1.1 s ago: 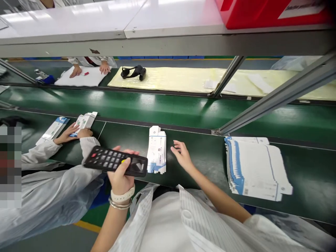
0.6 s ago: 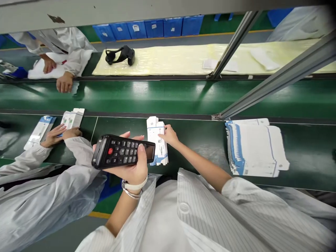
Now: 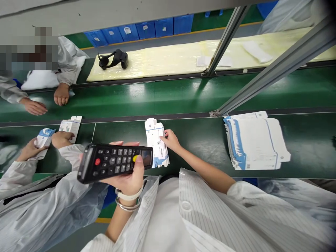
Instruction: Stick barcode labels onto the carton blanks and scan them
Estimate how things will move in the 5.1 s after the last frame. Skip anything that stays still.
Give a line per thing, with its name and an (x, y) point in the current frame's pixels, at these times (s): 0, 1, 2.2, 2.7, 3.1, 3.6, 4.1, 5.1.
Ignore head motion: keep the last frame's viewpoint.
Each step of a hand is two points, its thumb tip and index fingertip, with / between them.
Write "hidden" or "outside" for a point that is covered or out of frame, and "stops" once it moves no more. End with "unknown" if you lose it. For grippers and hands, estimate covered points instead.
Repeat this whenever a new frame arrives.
black handheld barcode scanner: (116, 161) (143, 153) (130, 155) (120, 165) (125, 162) (109, 171) (90, 171) (132, 155)
white and blue carton blank: (157, 142) (157, 142) (157, 142) (157, 142) (157, 142) (157, 144) (162, 142) (192, 146)
left hand: (141, 154)/(98, 154) (154, 155)/(133, 137) (149, 151)/(109, 150) (147, 155)/(125, 144) (148, 154)/(107, 151) (138, 156)/(76, 168) (121, 160)/(53, 175) (152, 152)/(112, 151)
right hand: (161, 137)/(164, 134) (131, 138)/(124, 134) (160, 142)/(165, 138) (169, 135)/(170, 137) (181, 139)/(181, 140) (159, 143)/(164, 139) (176, 135)/(176, 136) (165, 146)/(168, 142)

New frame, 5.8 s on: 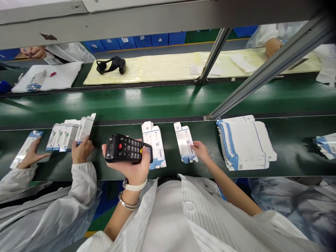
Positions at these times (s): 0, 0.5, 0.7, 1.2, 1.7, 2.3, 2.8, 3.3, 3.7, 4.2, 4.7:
black handheld barcode scanner: (128, 150) (132, 151) (130, 152) (122, 154) (138, 149) (133, 151) (137, 147) (138, 147) (136, 149) (134, 146) (139, 145)
white and blue carton blank: (154, 145) (154, 145) (154, 145) (168, 142) (188, 142) (191, 142) hidden hidden hidden hidden hidden
white and blue carton blank: hidden hidden hidden (154, 145) (154, 145) (160, 146) (187, 142) (191, 142) (191, 142) hidden hidden
white and blue carton blank: hidden hidden hidden hidden hidden hidden (157, 143) (157, 143) (156, 144) (177, 141) (187, 142)
left hand: (146, 147)/(107, 145) (149, 148)/(111, 145) (149, 148)/(109, 147) (142, 149)/(100, 149) (153, 149)/(122, 144) (150, 149)/(116, 146) (153, 147)/(122, 142) (153, 148)/(125, 141) (151, 148)/(120, 143) (150, 145)/(117, 140) (153, 147)/(124, 140)
right hand: (190, 145)/(192, 144) (171, 149)/(171, 148) (158, 154)/(163, 148) (177, 146)/(177, 147) (181, 148)/(181, 146) (163, 148)/(166, 149) (188, 148)/(189, 144) (163, 153)/(163, 152) (158, 155)/(163, 154) (186, 149)/(185, 150) (174, 153)/(173, 151)

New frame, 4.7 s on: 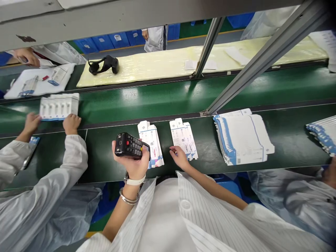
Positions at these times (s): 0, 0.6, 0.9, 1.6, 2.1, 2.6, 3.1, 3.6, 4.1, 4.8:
black handheld barcode scanner: (131, 146) (128, 149) (125, 147) (124, 150) (117, 151) (112, 153) (115, 150) (131, 148) (129, 148) (132, 148)
white and blue carton blank: (151, 143) (151, 144) (160, 142) (182, 139) (183, 139) (183, 139) hidden hidden hidden hidden
white and blue carton blank: hidden hidden (145, 141) (145, 141) (143, 151) (143, 152) (181, 140) (182, 140) (182, 140) hidden
white and blue carton blank: hidden hidden hidden (148, 137) (148, 137) (148, 137) (148, 137) (148, 137) (149, 144) (183, 140)
left hand: (146, 147)/(115, 142) (144, 149)/(113, 143) (141, 147)/(109, 143) (139, 147)/(106, 146) (130, 148)/(96, 153) (126, 148)/(90, 156) (129, 145)/(92, 152) (145, 146)/(114, 145) (144, 148)/(113, 145) (146, 147)/(116, 144)
right hand: (171, 151)/(170, 149) (154, 146)/(159, 146) (166, 141)/(169, 143) (186, 138)/(187, 136) (161, 153)/(163, 155) (161, 156)/(162, 159) (194, 154)/(194, 154) (161, 157)/(162, 155) (158, 158)/(161, 158) (194, 152)/(195, 149)

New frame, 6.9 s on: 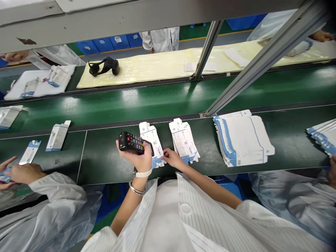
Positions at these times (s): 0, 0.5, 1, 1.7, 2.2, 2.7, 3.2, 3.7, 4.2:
white and blue carton blank: (153, 144) (182, 142) (185, 143) hidden hidden hidden hidden hidden hidden
white and blue carton blank: hidden (152, 144) (152, 145) (183, 141) (184, 140) (184, 140) hidden hidden hidden
white and blue carton blank: hidden hidden hidden (152, 144) (152, 144) (158, 147) (182, 143) (182, 143) hidden
white and blue carton blank: hidden hidden hidden hidden hidden hidden (152, 145) (151, 144) (174, 140)
right hand: (161, 157)/(162, 154) (193, 152)/(193, 149) (160, 158)/(163, 159) (194, 150)/(195, 147) (158, 159)/(161, 154) (170, 154)/(171, 155) (185, 153)/(184, 152) (156, 155)/(160, 152) (181, 150)/(183, 149)

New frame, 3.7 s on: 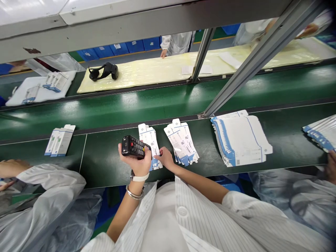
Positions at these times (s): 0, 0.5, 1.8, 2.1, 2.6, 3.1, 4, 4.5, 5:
black handheld barcode scanner: (135, 148) (132, 147) (133, 148) (136, 147) (135, 148) (132, 149) (99, 193) (123, 150) (127, 149)
white and blue carton blank: (150, 145) (173, 141) (183, 139) hidden hidden hidden hidden hidden hidden
white and blue carton blank: hidden (150, 146) (168, 146) (181, 142) (180, 142) hidden hidden hidden hidden
loose pile of carton blanks: hidden hidden hidden (180, 142) (180, 142) (161, 144) (91, 153) (81, 152) (81, 152)
left hand: (148, 147)/(120, 144) (145, 146)/(117, 143) (145, 147)/(118, 144) (148, 148)/(122, 144) (147, 149)/(122, 145) (144, 149)/(118, 146) (119, 184)/(81, 191) (136, 148)/(110, 146) (133, 147)/(111, 143)
right hand: (155, 157)/(160, 153) (180, 151)/(182, 150) (179, 151)/(179, 151) (190, 150)/(191, 147) (179, 145)/(194, 135) unknown

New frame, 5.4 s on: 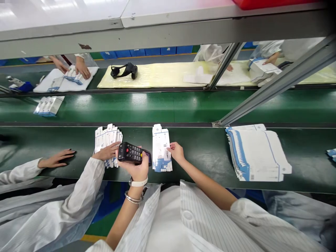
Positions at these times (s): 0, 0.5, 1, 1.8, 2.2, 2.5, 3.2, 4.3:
black handheld barcode scanner: (133, 154) (111, 167) (141, 152) (138, 154) (112, 166) (130, 157) (145, 151) (126, 163)
white and blue carton blank: (161, 145) (146, 142) (109, 159) (109, 159) hidden hidden hidden hidden
white and blue carton blank: hidden (158, 154) (158, 154) (161, 150) (144, 147) (128, 149) stops
white and blue carton blank: hidden hidden hidden hidden (160, 154) (160, 154) (162, 149) (152, 155)
left hand: (145, 152)/(119, 150) (126, 161)/(93, 163) (153, 152)/(129, 147) (150, 152)/(125, 149) (130, 160)/(92, 164) (145, 155)/(116, 153) (157, 150)/(133, 146) (140, 161)/(112, 160)
right hand: (167, 149)/(168, 146) (156, 143)/(157, 142) (170, 147)/(170, 145) (167, 148)/(170, 143) (153, 142)/(154, 139) (167, 146)/(167, 144) (168, 151)/(168, 149) (161, 154)/(163, 151)

